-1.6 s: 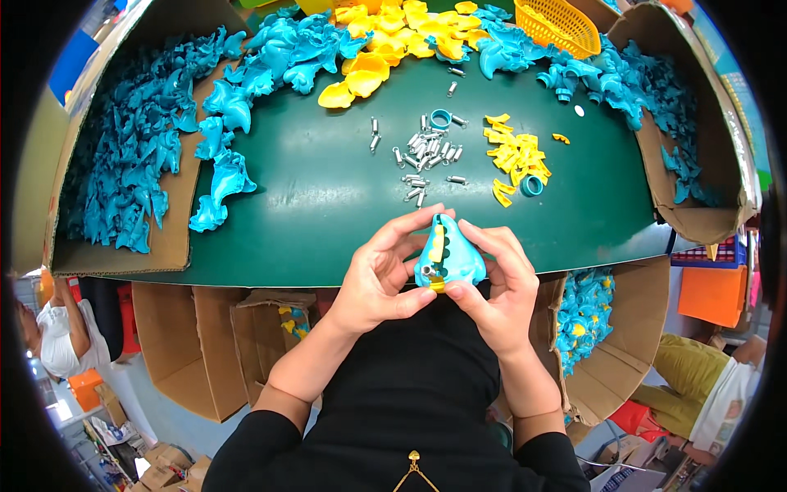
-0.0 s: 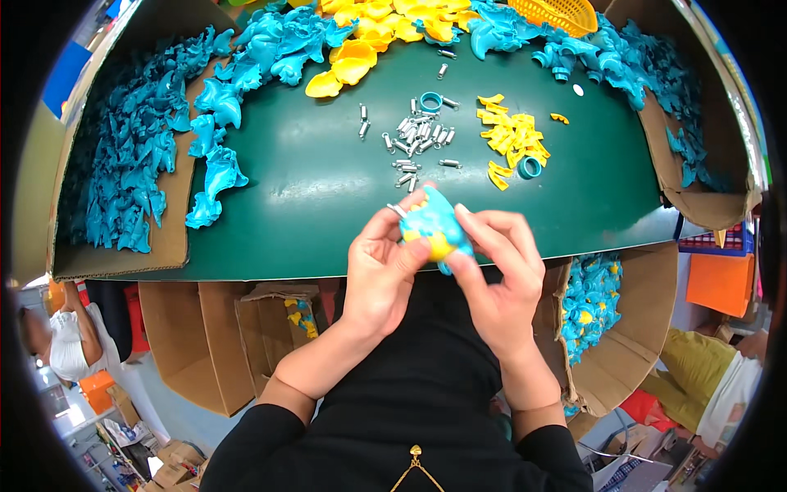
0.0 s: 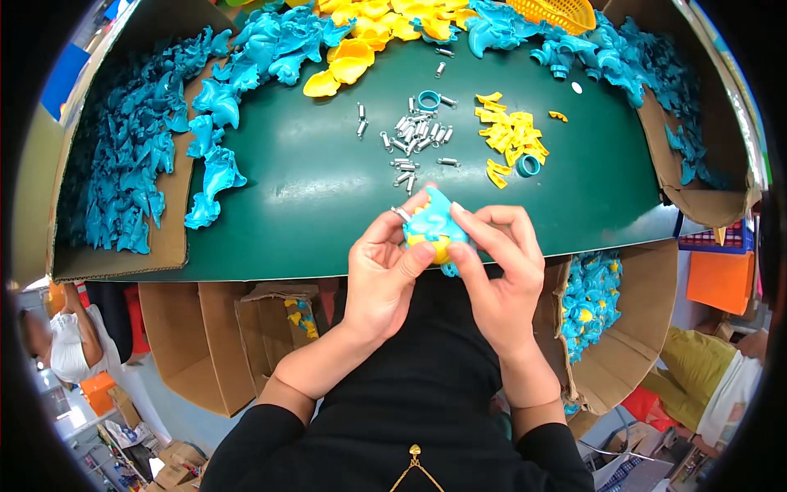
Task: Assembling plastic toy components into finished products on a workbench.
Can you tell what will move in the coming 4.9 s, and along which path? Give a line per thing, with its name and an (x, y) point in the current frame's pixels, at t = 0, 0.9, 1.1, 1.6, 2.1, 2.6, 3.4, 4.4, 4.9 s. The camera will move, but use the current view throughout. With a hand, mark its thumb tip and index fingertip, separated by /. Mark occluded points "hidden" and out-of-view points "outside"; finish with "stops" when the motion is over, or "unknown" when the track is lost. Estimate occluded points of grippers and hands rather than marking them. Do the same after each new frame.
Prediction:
teal and yellow dinosaur toy body: (434, 228) (433, 254) (432, 251) (482, 239) (541, 205) (457, 224) hidden hidden hidden
teal plastic ring: (428, 101) (428, 101) (428, 101) (428, 101) (446, 183) hidden hidden hidden hidden
left hand: (422, 233)/(421, 197) (435, 285)/(422, 215) (431, 274)/(420, 209) (458, 217)/(455, 190) (450, 190)/(443, 167) (436, 258)/(440, 198) (238, 197)/(229, 176) (408, 269)/(417, 264) (404, 266)/(415, 260)
right hand: (448, 248)/(456, 208) (433, 291)/(458, 244) (433, 284)/(462, 237) (476, 261)/(495, 212) (534, 217)/(553, 184) (453, 245)/(466, 204) (612, 267)/(608, 261) (453, 270)/(455, 259) (439, 264)/(453, 258)

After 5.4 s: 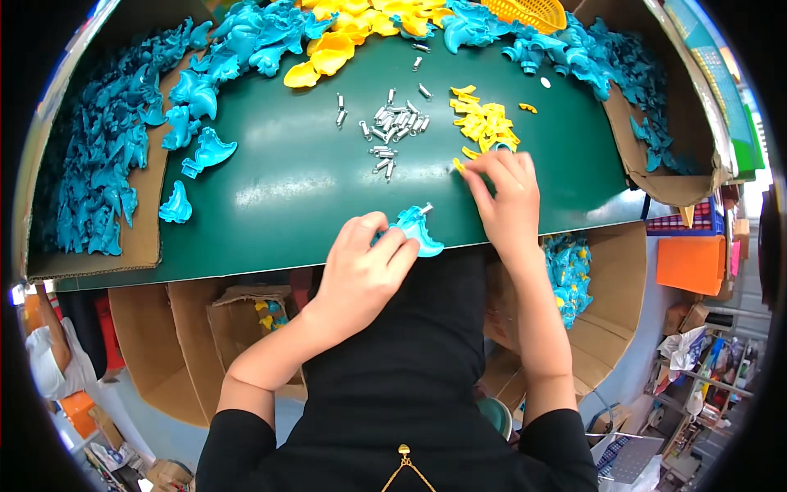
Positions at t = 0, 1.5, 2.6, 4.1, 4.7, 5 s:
teal dinosaur body shell: (413, 232) (382, 231) (365, 219) (425, 234) (409, 242) (407, 242)
teal dinosaur mating half shell: hidden hidden hidden (540, 160) (434, 238) (428, 239)
small metal spring: (425, 209) (411, 226) hidden (400, 232) (400, 257) (409, 258)
yellow spine piece: (460, 166) (396, 242) (386, 247) (421, 215) (411, 230) (409, 230)
yellow belly shell: hidden (329, 54) (373, 209) (430, 256) (414, 272) (417, 276)
left hand: (398, 258)/(414, 241) (390, 253)/(379, 243) (371, 250)/(374, 242) (424, 266)/(423, 188) (417, 285)/(405, 194) (403, 278)/(398, 187)
right hand: (472, 174)/(470, 163) (333, 61)/(329, 50) (391, 225)/(385, 203) (531, 169)/(539, 148) (409, 263)/(434, 213) (407, 265)/(427, 206)

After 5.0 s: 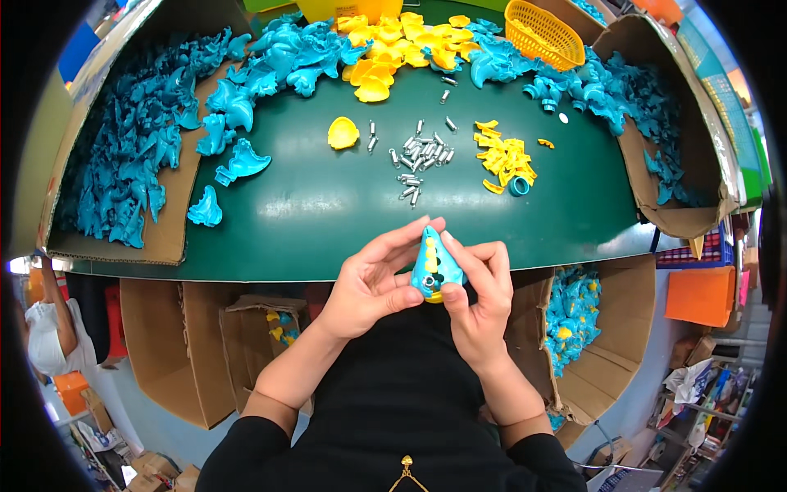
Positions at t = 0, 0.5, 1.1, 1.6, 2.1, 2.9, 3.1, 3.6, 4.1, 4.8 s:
teal dinosaur body shell: (428, 266) (424, 267) (434, 284) (438, 286) (511, 252) (507, 222) (484, 215) (446, 215) (552, 263) hidden
teal plastic ring: (519, 186) (519, 186) (519, 186) (519, 186) (519, 186) (460, 229) (451, 227) hidden hidden hidden
teal dinosaur mating half shell: (448, 264) (459, 264) (455, 286) (457, 304) hidden hidden hidden hidden hidden hidden
small metal spring: (429, 280) (411, 281) (427, 300) (396, 264) (534, 249) hidden hidden hidden hidden hidden
yellow spine piece: (430, 255) (420, 256) (434, 272) (477, 257) (510, 245) (474, 226) (465, 221) (442, 208) hidden hidden
left hand: (422, 298)/(423, 214) (418, 303)/(416, 218) (426, 319)/(430, 225) (400, 286)/(421, 241) (496, 253)/(501, 224) (453, 226)/(458, 215) (437, 226)/(443, 211) (430, 216)/(430, 195) (422, 301)/(421, 266) (444, 296)/(437, 285)
right hand: (426, 287)/(449, 234) (438, 289)/(458, 236) (429, 312)/(453, 255) (430, 318)/(464, 265) (500, 274)/(526, 223) (501, 234)/(515, 201) (476, 227)/(491, 190) (435, 240)/(445, 197) (563, 239)/(549, 242) (595, 182)/(595, 186)

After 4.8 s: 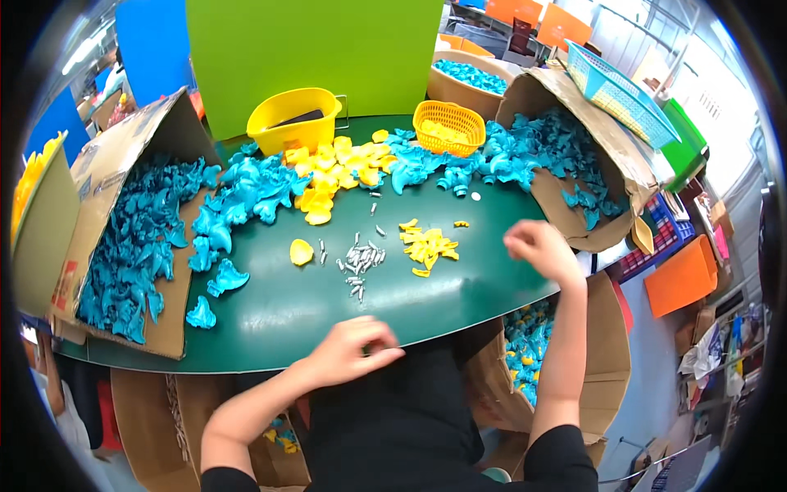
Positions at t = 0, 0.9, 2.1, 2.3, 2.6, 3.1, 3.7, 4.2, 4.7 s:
handful of teal rings: hidden hidden (402, 116) (359, 197) (348, 215) (361, 214) stops
left hand: (397, 360)/(391, 353) (452, 338)/(453, 324) (454, 336)/(459, 311) (459, 333)/(465, 306) (467, 324)/(482, 295) (461, 331)/(465, 315) (297, 347)/(290, 350) (377, 352)/(369, 352) (392, 362)/(388, 362)
right hand: (508, 240)/(512, 243) (465, 95)/(474, 84) (407, 119)/(406, 113) (358, 211)/(362, 198) (358, 231)/(353, 209) (392, 219)/(391, 209) (405, 279)/(410, 271) (414, 288)/(419, 283) (420, 280)/(424, 276)

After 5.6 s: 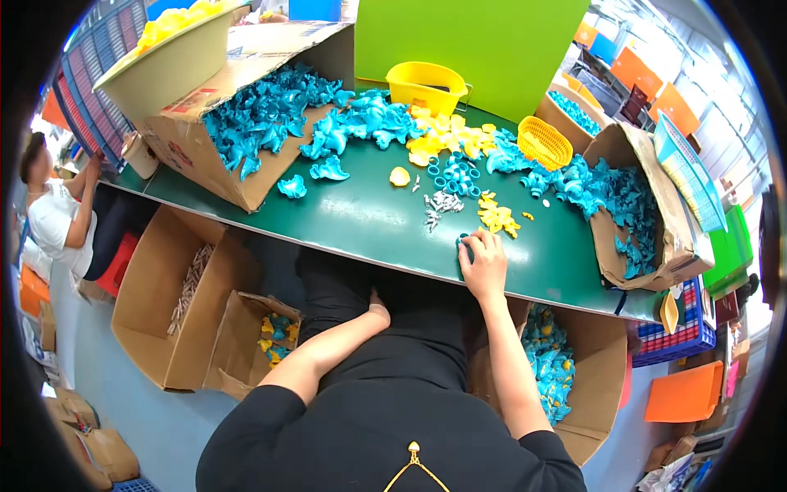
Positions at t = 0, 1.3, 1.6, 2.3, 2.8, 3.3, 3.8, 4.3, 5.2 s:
teal plastic ring: hidden (478, 195) (469, 234) stops
teal plastic ring: hidden (438, 178) (442, 198) (457, 227) stops
teal plastic ring: hidden hidden hidden (458, 185) (443, 237) (447, 231) stops
teal plastic ring: hidden hidden hidden hidden (491, 197) (478, 237) stops
teal plastic ring: hidden hidden hidden hidden hidden hidden (446, 189) (424, 235) (439, 237)
teal plastic ring: hidden hidden hidden hidden hidden hidden (476, 191) (477, 216) (477, 216)
pile of metal springs: (443, 204) (443, 204) (443, 204) (443, 204) (443, 204) (443, 204) (443, 204) (443, 204) (463, 206)
left hand: (384, 318)/(382, 308) (436, 193)/(443, 178) (439, 218)/(438, 207) (445, 200)/(454, 195) (431, 254)/(436, 247) (451, 189)/(451, 181) (445, 186)/(445, 185) (416, 233)/(419, 229) (455, 224)/(464, 210)
right hand: (466, 250)/(469, 243) (475, 210)/(482, 209) (477, 236)/(483, 235) (476, 232)/(477, 224) (492, 209)/(494, 201) (486, 234)/(489, 231) (483, 192)/(485, 189) (477, 194)/(482, 197) (490, 262)/(496, 249)

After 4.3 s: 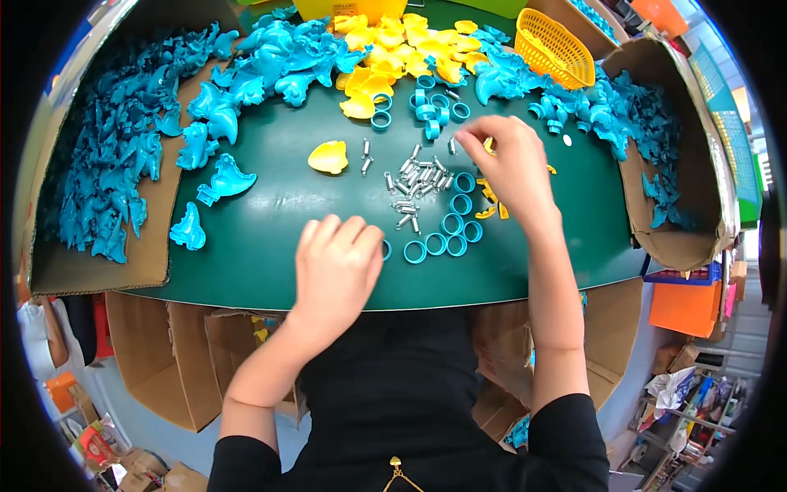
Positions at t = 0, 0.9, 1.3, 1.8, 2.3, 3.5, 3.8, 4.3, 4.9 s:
teal plastic ring: (414, 251) (414, 251) (414, 251) (432, 254) hidden hidden hidden hidden hidden
teal plastic ring: (384, 250) (410, 247) (410, 247) hidden hidden hidden hidden hidden hidden
teal plastic ring: hidden (496, 240) (487, 240) (457, 214) hidden hidden hidden hidden hidden
pile of metal springs: (419, 180) (438, 181) (398, 165) (358, 188) stops
teal dinosaur half shell: (226, 180) (226, 180) (226, 180) (226, 180) (226, 180) (397, 300) (396, 301) (408, 279) (418, 277)
small metal spring: hidden hidden hidden hidden hidden (422, 285) (418, 286) (427, 254) (430, 251)
yellow spine piece: hidden hidden hidden hidden hidden hidden hidden (502, 201) (433, 272)
left hand: (371, 244)/(374, 241) (429, 199)/(439, 177) (406, 186)/(411, 174) (436, 270)/(436, 202) (357, 224)/(349, 178) (395, 315)/(388, 314) (390, 315)/(383, 315) (396, 298)/(406, 288) (416, 301)/(424, 285)
right hand: (457, 143)/(465, 142) (494, 250)/(500, 232) (475, 262)/(493, 232) (444, 229)/(453, 184) (457, 144)/(466, 141) (427, 279)/(425, 280) (415, 284)/(418, 284) (487, 195)/(493, 191) (445, 282)/(448, 277)

